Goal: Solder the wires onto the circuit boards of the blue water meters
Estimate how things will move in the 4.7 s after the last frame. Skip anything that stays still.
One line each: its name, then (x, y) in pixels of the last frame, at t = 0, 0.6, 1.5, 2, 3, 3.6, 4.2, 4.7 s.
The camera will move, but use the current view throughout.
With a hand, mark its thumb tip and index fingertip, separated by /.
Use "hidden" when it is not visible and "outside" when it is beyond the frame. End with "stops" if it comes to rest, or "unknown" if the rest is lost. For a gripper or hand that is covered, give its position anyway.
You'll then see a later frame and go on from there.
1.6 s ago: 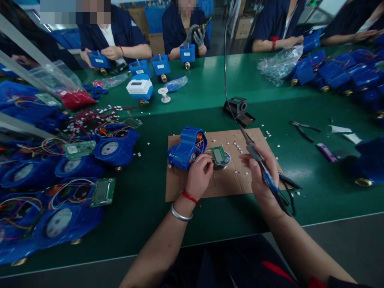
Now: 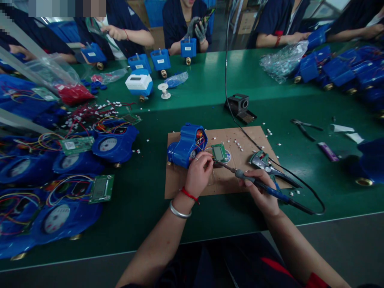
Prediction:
soldering iron: (257, 183) (256, 184) (263, 182) (224, 165) (231, 161) (234, 164) (273, 169) (264, 173)
right hand: (245, 182)/(247, 176) (245, 185)/(244, 179) (252, 182)/(253, 173) (214, 176)/(216, 157) (226, 161)/(225, 146) (228, 162)/(227, 148) (262, 163)/(263, 163) (247, 168)/(248, 168)

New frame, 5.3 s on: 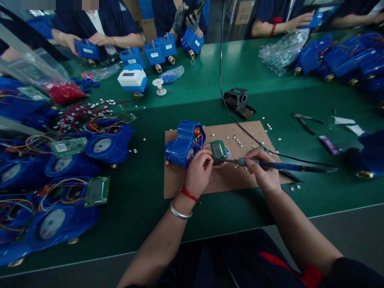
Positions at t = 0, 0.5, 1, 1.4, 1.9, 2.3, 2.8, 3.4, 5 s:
soldering iron: (264, 164) (264, 164) (264, 161) (264, 160) (263, 160) (263, 161) (263, 160) (263, 160) (261, 99)
right hand: (246, 161)/(247, 161) (246, 161)/(247, 161) (247, 158)/(248, 159) (247, 157)/(247, 159) (247, 161)/(247, 158) (247, 164)/(247, 160) (248, 162)/(247, 158) (248, 161)/(246, 158) (259, 92)/(259, 97)

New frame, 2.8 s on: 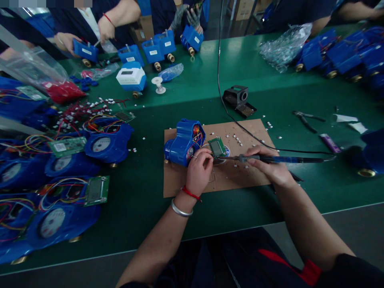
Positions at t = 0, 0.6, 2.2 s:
soldering iron: (263, 158) (263, 159) (261, 97)
right hand: (247, 161)/(246, 157) (247, 160)/(246, 156) (260, 90)/(260, 95)

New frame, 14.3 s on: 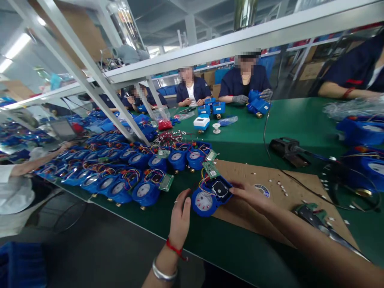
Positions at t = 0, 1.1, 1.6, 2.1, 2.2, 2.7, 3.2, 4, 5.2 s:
blue water meter with circuit board: (210, 196) (221, 205) (220, 203) (228, 179) (229, 179) (231, 177) (232, 175) (228, 177) (228, 177)
left hand: (188, 198)/(190, 190) (216, 210)/(202, 189) (220, 198)/(204, 182) (231, 179)/(215, 164) (231, 178)/(217, 163) (239, 187)/(231, 171) (244, 186)/(252, 178) (254, 202)/(265, 206) (251, 197)/(255, 193)
right hand: (230, 189)/(223, 184) (247, 186)/(245, 194) (263, 200)/(257, 196) (267, 190)/(261, 186) (268, 190)/(261, 186) (268, 190)/(260, 185) (267, 190)/(260, 185) (268, 191)/(261, 185) (265, 192)/(258, 182)

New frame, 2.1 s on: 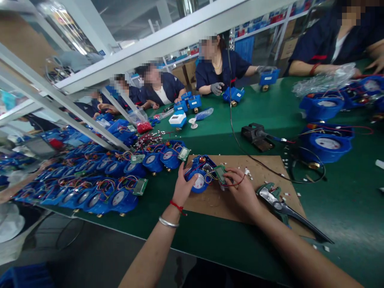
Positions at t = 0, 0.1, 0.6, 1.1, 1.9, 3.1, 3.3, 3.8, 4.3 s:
left hand: (196, 174)/(183, 162) (196, 174)/(184, 161) (200, 182)/(192, 168) (205, 180)/(211, 172) (215, 193)/(223, 196) (215, 188)/(220, 183) stops
right hand: (227, 179)/(222, 177) (228, 179)/(223, 176) (228, 179)/(222, 176) (228, 179)/(222, 176) (228, 180)/(223, 176) (227, 181)/(222, 173) (226, 181)/(221, 171) (233, 174)/(231, 163) (265, 134)/(266, 134)

